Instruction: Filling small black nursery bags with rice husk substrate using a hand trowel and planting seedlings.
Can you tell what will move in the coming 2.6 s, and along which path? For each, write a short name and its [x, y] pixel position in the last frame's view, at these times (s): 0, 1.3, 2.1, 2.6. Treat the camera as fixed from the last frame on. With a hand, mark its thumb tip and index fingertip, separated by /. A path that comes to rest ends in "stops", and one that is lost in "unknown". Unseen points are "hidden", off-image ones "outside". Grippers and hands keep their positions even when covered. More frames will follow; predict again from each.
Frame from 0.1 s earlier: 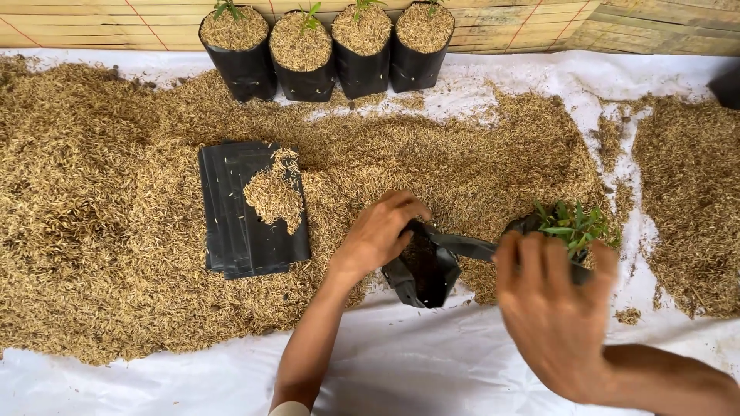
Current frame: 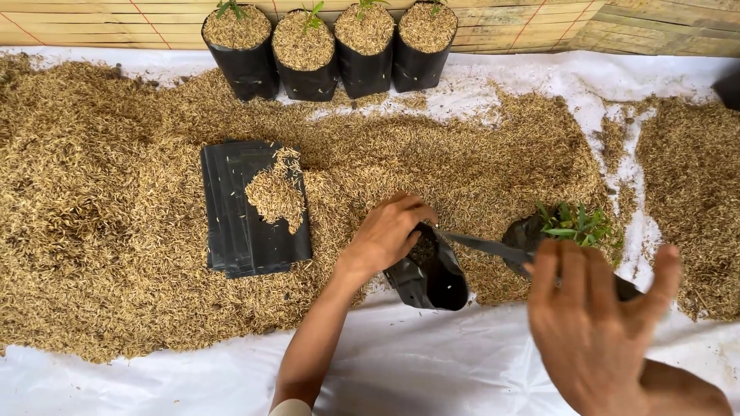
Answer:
dark hand trowel: [523, 258] [441, 271] [442, 260] [450, 262]
left hand: [410, 231]/[431, 218] [391, 242]/[398, 229] [397, 230]/[405, 223] [397, 236]/[404, 229]
right hand: [547, 236]/[562, 249] [440, 258]/[440, 268] [440, 256]/[443, 264] [453, 264]/[453, 271]

